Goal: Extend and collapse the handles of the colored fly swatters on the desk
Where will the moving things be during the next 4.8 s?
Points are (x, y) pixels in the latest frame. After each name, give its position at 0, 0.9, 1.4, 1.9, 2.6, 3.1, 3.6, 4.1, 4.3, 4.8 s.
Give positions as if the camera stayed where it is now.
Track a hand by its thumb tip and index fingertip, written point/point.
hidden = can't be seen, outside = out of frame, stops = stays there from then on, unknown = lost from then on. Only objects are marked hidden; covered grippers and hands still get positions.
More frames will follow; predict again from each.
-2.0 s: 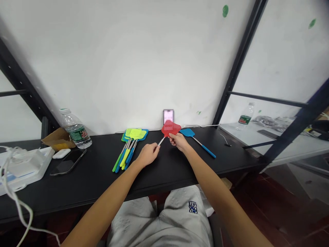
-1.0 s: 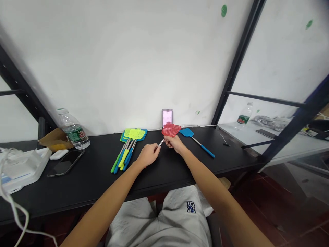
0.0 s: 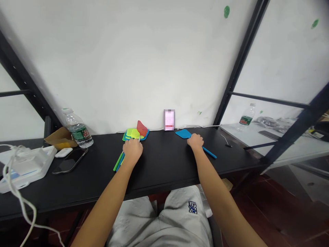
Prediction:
blue fly swatter head: (184, 134) (158, 132) (186, 134) (189, 131) (193, 128) (170, 132) (166, 136) (165, 135) (165, 133) (170, 138)
telescopic metal rod: (196, 141) (172, 142) (173, 138) (172, 139) (170, 140) (157, 157) (151, 166) (151, 166) (151, 166) (151, 164)
blue swatter handle grip: (210, 153) (191, 152) (170, 139) (159, 145) (154, 145) hidden hidden hidden hidden hidden
left hand: (139, 143)/(138, 145) (137, 145)/(137, 143) (139, 146)/(139, 144) (162, 148)/(159, 146) (154, 144)/(152, 146) (164, 150)/(161, 152) (162, 148)/(160, 153) (162, 146)/(159, 153) (162, 145)/(160, 152) (161, 145)/(156, 151)
right hand: (191, 140)/(193, 137) (169, 139)/(169, 140) (176, 132)/(172, 135) unknown

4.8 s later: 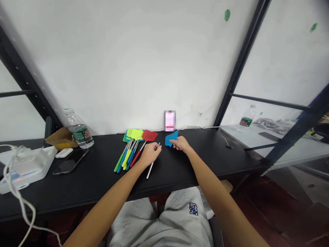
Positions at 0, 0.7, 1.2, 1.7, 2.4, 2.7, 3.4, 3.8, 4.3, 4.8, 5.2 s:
blue fly swatter head: (171, 139) (175, 140) (175, 140) (175, 140) (175, 140) (175, 140) (175, 140) (175, 140) (174, 139) (175, 133) (176, 126)
telescopic metal rod: (152, 165) (152, 165) (155, 162) (164, 145) hidden hidden (173, 140) (165, 142) stops
right hand: (169, 142)/(174, 145) (163, 139)/(167, 147) (162, 142)/(166, 146) (167, 136)/(169, 142) unknown

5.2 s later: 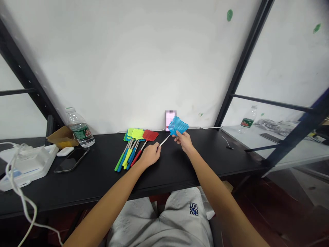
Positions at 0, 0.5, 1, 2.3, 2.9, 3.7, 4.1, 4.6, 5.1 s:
blue fly swatter head: (178, 126) (177, 127) (178, 127) (196, 129) (194, 128) (185, 129) (180, 130) (180, 129) (170, 121)
telescopic metal rod: (165, 140) (165, 140) (165, 140) (173, 138) (174, 139) (168, 141) (165, 142) (166, 141) (159, 135)
right hand: (176, 130)/(177, 132) (174, 132)/(176, 136) (171, 132)/(172, 139) (186, 128)/(189, 134) (185, 128)/(186, 134) (176, 131)/(177, 139) (168, 135)/(167, 146) (176, 130)/(177, 136) (169, 134)/(169, 140)

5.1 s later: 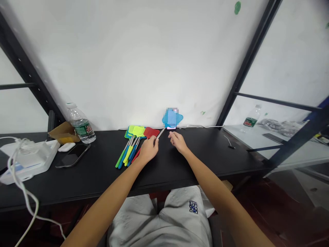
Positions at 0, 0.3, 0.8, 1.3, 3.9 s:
blue fly swatter head: (172, 119) (149, 117) (148, 131) (149, 131) hidden
telescopic metal rod: (161, 133) (147, 131) (143, 138) (143, 140) hidden
bunch of colored fly swatters: (132, 143) (132, 143) (132, 143) (135, 139) (202, 140)
left hand: (158, 140)/(158, 142) (147, 138)/(145, 140) (139, 143)/(138, 143) (147, 145)/(132, 139) (210, 138)/(200, 143)
right hand: (171, 132)/(170, 138) (170, 136)/(171, 142) (170, 136)/(171, 144) (169, 137)/(171, 144) (199, 152)/(211, 152)

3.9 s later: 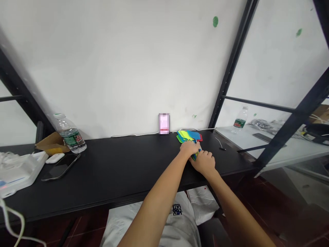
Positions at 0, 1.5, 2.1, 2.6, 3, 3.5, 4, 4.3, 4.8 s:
blue fly swatter head: hidden hidden (176, 137) (142, 151) (142, 148) stops
telescopic metal rod: hidden hidden (188, 148) (162, 153) (161, 150) stops
blue swatter handle grip: hidden hidden (197, 156) (177, 157) (178, 153) stops
left hand: (200, 141)/(192, 147) (151, 144)/(146, 151) (152, 144)/(146, 152) (141, 141)/(142, 148) (142, 143)/(141, 146) stops
right hand: (190, 156)/(202, 155) (193, 153)/(198, 153) (196, 156)/(201, 159) (177, 158)/(180, 157) (156, 151)/(155, 150) stops

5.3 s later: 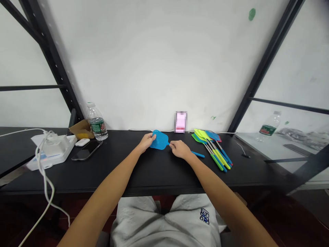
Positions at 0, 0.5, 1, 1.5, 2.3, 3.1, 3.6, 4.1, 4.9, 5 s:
blue fly swatter head: (160, 140) (158, 142) (158, 142) (162, 145) (162, 147) stops
telescopic metal rod: (176, 147) (176, 146) (180, 142) (176, 140) (183, 137) (184, 137) (202, 133) (185, 138) stops
blue swatter handle grip: (198, 154) (198, 151) (199, 146) (187, 145) (168, 141) (167, 142) (161, 138) (152, 137) (160, 138) (164, 140)
left hand: (159, 135)/(158, 138) (157, 136)/(154, 139) (155, 139)/(152, 140) (161, 141)/(159, 139) (167, 144)/(165, 140) (169, 143)/(169, 146) (162, 138)/(160, 141) (151, 140)/(150, 138) (160, 140)/(160, 140) (164, 142)/(163, 143)
right hand: (171, 145)/(172, 149) (171, 145)/(171, 147) (176, 141)/(174, 141) (173, 139)/(171, 138) (193, 131)/(189, 135) (180, 133)/(183, 140) (198, 130)/(201, 136) (187, 133)/(187, 141) (192, 131)/(190, 136) (193, 130)/(190, 135)

